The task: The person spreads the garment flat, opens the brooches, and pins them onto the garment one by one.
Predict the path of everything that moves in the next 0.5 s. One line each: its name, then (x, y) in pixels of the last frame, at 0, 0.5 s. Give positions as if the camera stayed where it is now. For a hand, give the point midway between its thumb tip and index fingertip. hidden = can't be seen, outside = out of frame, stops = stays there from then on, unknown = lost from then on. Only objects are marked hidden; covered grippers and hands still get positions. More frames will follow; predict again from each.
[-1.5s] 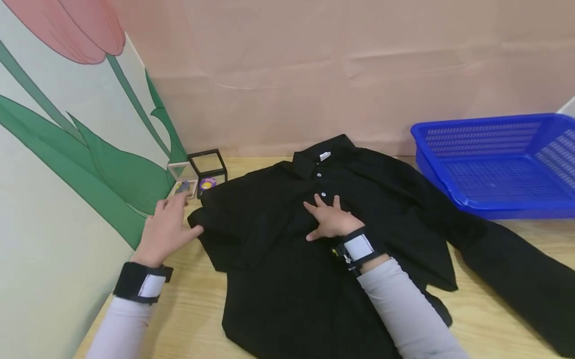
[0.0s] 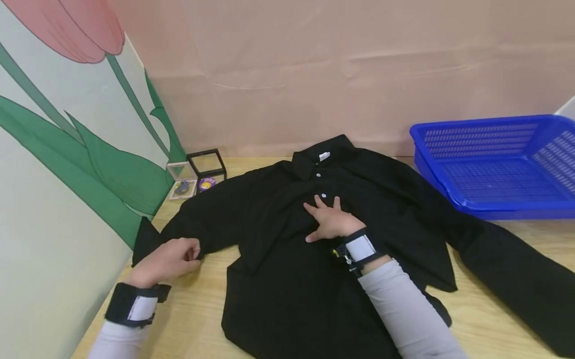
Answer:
left hand: (211, 261) (251, 209)
right hand: (319, 220) (347, 175)

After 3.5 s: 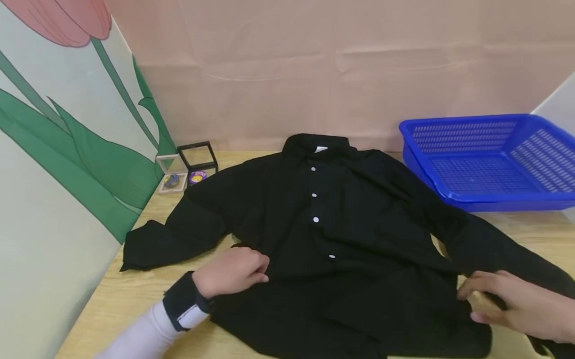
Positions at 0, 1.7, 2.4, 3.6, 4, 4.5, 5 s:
left hand: (278, 273) (297, 210) (303, 156) (311, 142) (286, 180) (278, 211) (282, 222)

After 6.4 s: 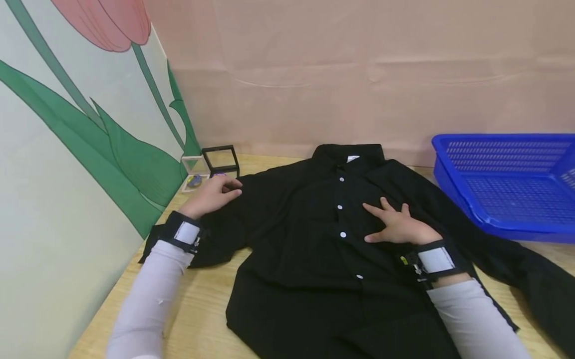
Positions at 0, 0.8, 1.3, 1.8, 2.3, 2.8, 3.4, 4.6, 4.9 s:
round purple and yellow brooch: (219, 176) (219, 176) hidden hidden hidden hidden hidden (297, 192) (312, 198)
left hand: (256, 189) (238, 170) (237, 177) (237, 179) (236, 176) (235, 172) (234, 175) (308, 193) (324, 197)

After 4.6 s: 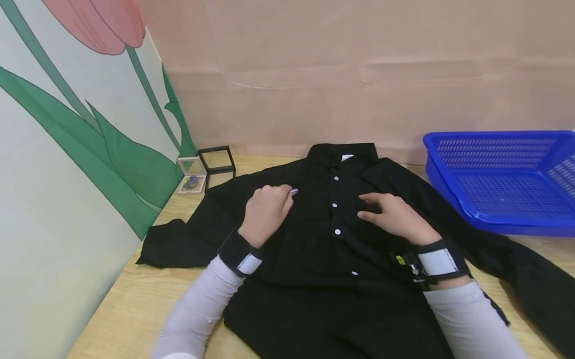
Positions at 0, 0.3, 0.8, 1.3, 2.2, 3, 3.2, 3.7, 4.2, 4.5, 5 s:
round purple and yellow brooch: (293, 192) (307, 198) (335, 202) (351, 199) (363, 196) (364, 197) (362, 195) (355, 191) (345, 186) (332, 180) (312, 171)
left hand: (304, 193) (320, 197) (348, 199) (360, 194) (370, 197) (370, 197) (369, 195) (364, 191) (354, 186) (342, 181) (324, 171)
right hand: (373, 206) (363, 201) (363, 207) (372, 197) (375, 192) (373, 195) (374, 194) (378, 188) (366, 182) (352, 176) (346, 170)

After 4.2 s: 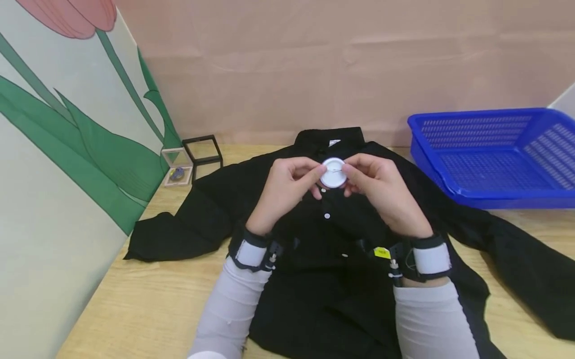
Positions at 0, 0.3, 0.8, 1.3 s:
round purple and yellow brooch: (333, 173) (320, 167) (300, 159) (292, 160)
left hand: (342, 172) (330, 167) (312, 159) (304, 159)
right hand: (354, 168) (340, 163) (334, 156) (329, 157)

